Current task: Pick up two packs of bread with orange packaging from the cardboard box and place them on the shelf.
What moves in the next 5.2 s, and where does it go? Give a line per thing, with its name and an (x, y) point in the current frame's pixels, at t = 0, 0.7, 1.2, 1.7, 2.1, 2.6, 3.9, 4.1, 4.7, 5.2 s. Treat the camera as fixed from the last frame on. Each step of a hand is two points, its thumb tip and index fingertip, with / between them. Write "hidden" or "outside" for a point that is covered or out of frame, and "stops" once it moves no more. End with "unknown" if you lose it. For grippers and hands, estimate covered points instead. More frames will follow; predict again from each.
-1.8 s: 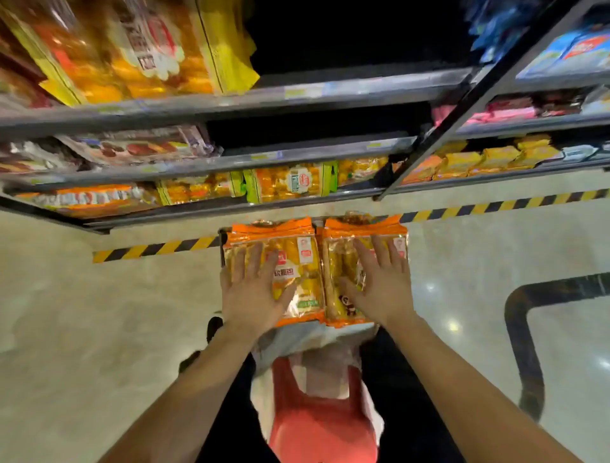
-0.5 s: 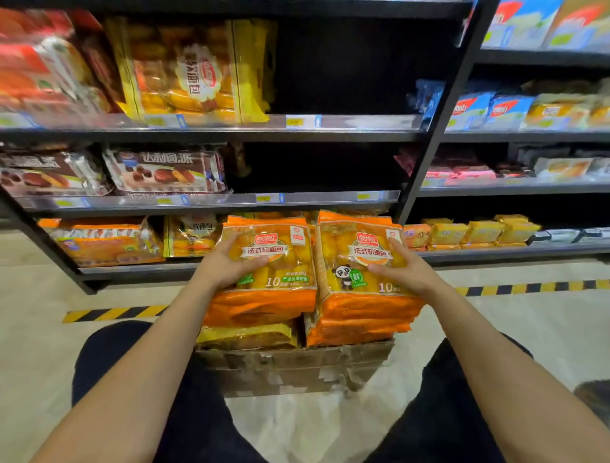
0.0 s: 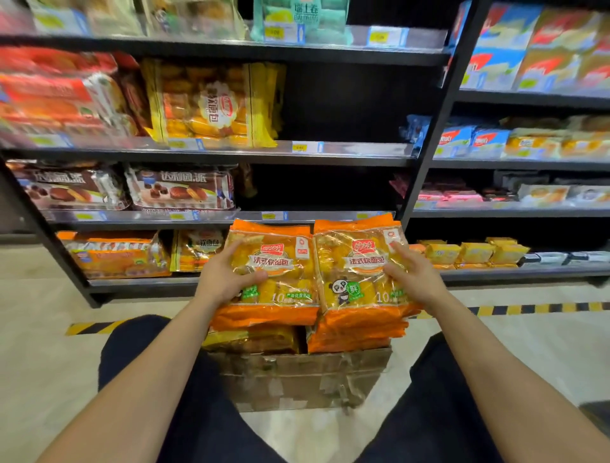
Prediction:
orange bread pack: (269, 274) (280, 165) (306, 105) (304, 104) (301, 94) stops
orange bread pack: (364, 270) (386, 165) (380, 113) (357, 105) (352, 99) stops
orange bread pack: (263, 317) (263, 317) (263, 317) (263, 317) (263, 317) (263, 317) (263, 317) (261, 283) (267, 284) (267, 254)
orange bread pack: (358, 334) (358, 334) (358, 334) (358, 334) (358, 334) (358, 334) (358, 334) (356, 295) (354, 292) (359, 258)
left hand: (267, 272)/(240, 239) (278, 169)/(241, 131) (305, 110)/(281, 76) (302, 104)/(282, 77) (299, 120)/(288, 83) (313, 115)/(300, 87) (274, 271)/(254, 245) (255, 272)/(231, 258) (264, 284)/(241, 256) (261, 264)/(235, 228)
right hand: (384, 263)/(391, 241) (412, 165)/(429, 141) (395, 119)/(409, 100) (369, 107)/(374, 86) (356, 126)/(362, 95) (353, 120)/(361, 95) (366, 274)/(375, 255) (367, 287)/(382, 265) (375, 280)/(380, 261) (384, 255)/(392, 230)

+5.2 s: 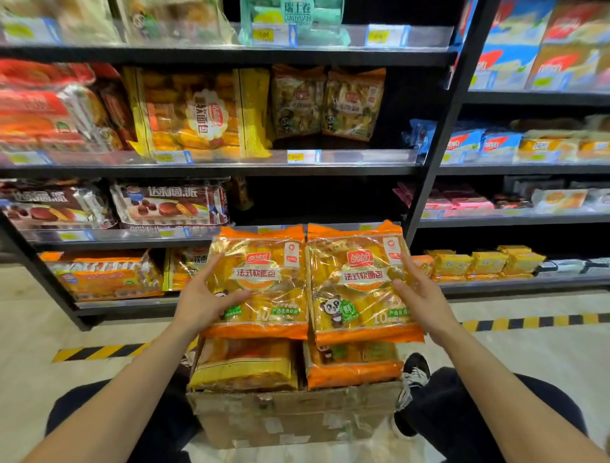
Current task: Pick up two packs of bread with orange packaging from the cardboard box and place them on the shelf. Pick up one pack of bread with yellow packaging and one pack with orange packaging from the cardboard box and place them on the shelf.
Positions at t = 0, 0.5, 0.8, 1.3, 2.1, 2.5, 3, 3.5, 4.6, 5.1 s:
orange bread pack: (257, 282) (271, 149) (294, 107) (305, 107) (299, 108) stops
orange bread pack: (362, 283) (376, 155) (382, 119) (375, 108) (355, 110) (354, 109) (357, 104) stops
yellow bread bag with tied top: (245, 363) (245, 363) (245, 363) (245, 363) (245, 363) (245, 363) (245, 363) (245, 363) (256, 330) (257, 323)
orange bread pack: (353, 365) (353, 365) (353, 365) (353, 365) (353, 365) (353, 365) (353, 365) (353, 365) (340, 330) (338, 321)
left hand: (251, 293)/(223, 251) (267, 163)/(232, 122) (290, 122)/(263, 83) (302, 106)/(278, 89) (303, 129)/(290, 90) (304, 132)/(291, 98) (308, 133)/(292, 84) (298, 244)/(278, 194) (256, 328)/(237, 310) (261, 331)/(234, 301)
right hand: (392, 280)/(400, 250) (407, 161)/(426, 134) (409, 124)/(426, 101) (396, 102)/(407, 92) (348, 136)/(366, 101) (346, 134)/(363, 115) (337, 140)/(359, 91) (332, 248)/(355, 193) (353, 344)/(368, 305) (354, 340)/(366, 295)

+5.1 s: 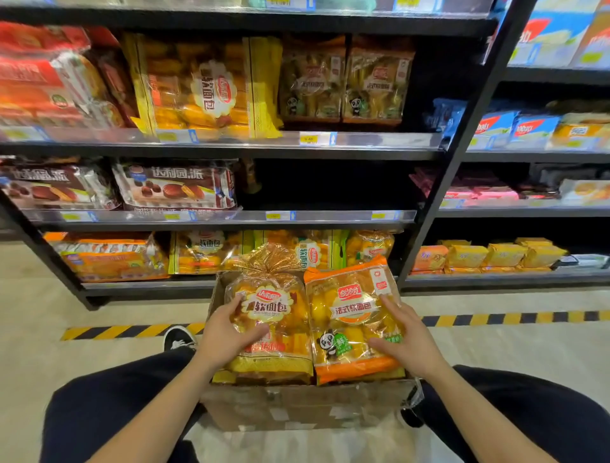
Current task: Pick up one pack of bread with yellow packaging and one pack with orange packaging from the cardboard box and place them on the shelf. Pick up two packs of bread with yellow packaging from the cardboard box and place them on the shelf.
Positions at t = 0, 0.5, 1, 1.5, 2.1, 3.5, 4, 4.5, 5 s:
yellow bread bag with tied top: (267, 322) (284, 177) (310, 84) (319, 79) (316, 90) (311, 93) stops
orange bread pack: (354, 322) (387, 182) (402, 94) (387, 82) (377, 90) stops
yellow bread bag with tied top: hidden (357, 304) (357, 304) (357, 304) (357, 304) (357, 304) (357, 304) (357, 304) (346, 336)
left hand: (271, 326)/(242, 293) (287, 199)/(251, 162) (316, 105)/(279, 72) (322, 86)/(297, 85) (328, 119)/(308, 104) (335, 138)/(318, 78) (300, 263)/(279, 218) (252, 331)/(249, 310) (270, 339)/(244, 309)
right hand: (368, 339)/(381, 292) (397, 218)/(425, 174) (407, 128)/(438, 87) (391, 97)/(415, 78) (360, 127)/(369, 78) (363, 137)/(384, 87) (349, 277)/(368, 235) (368, 340)/(377, 317) (349, 346)/(365, 311)

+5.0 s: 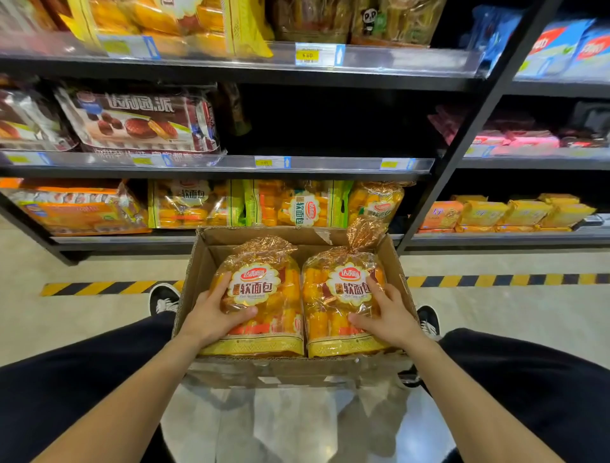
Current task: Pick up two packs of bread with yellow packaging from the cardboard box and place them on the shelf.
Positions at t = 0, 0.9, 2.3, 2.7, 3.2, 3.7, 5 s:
yellow bread bag with tied top: (256, 302) (259, 291) outside outside outside (318, 6) (318, 6)
yellow bread bag with tied top: (345, 300) (361, 286) outside (417, 2) outside stops
left hand: (257, 309)/(229, 272) (261, 304)/(225, 250) outside (332, 12)/outside (350, 2)/outside (348, 17)/outside (269, 325)/(234, 278)
right hand: (349, 316)/(369, 276) (366, 312)/(396, 256) outside (394, 29)/outside (377, 32)/outside (390, 21)/outside (354, 326)/(377, 279)

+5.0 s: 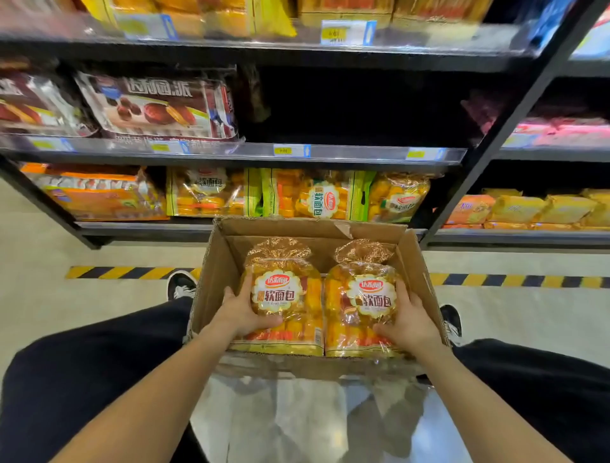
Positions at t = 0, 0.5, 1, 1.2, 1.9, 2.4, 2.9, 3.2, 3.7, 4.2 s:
yellow bread bag with tied top: (278, 305) (274, 301) (276, 297) (278, 278) outside outside outside outside outside outside
yellow bread bag with tied top: (364, 305) (363, 306) (363, 302) (375, 283) outside outside outside outside outside outside
left hand: (285, 321)/(250, 270) (277, 312)/(247, 271) (280, 313)/(256, 252) (280, 296)/(251, 232) (341, 22)/outside outside outside (375, 16)/outside (381, 6)/outside outside
right hand: (373, 325)/(400, 278) (362, 320)/(395, 279) (372, 323)/(384, 277) (387, 304)/(399, 259) (502, 52)/outside outside outside (441, 3)/outside (402, 1)/outside (431, 10)/outside

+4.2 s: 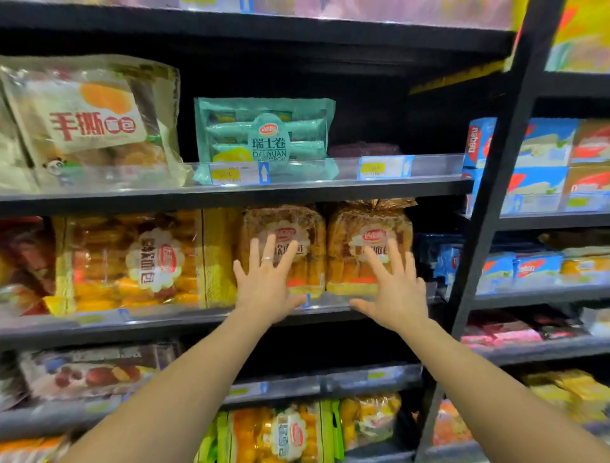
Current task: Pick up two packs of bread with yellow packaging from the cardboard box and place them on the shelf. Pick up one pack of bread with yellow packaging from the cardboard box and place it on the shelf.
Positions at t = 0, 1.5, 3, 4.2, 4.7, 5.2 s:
wide yellow bread pack: hidden outside (284, 411) (293, 306) (292, 302) (295, 336)
left hand: (309, 292)/(294, 237) outside (260, 427)/(233, 367) (280, 333)/(266, 293) (280, 330)/(266, 293) (283, 394)/(259, 346)
right hand: (350, 299)/(366, 245) outside (317, 424)/(340, 366) (313, 329)/(325, 292) (310, 325)/(323, 292) (310, 389)/(325, 342)

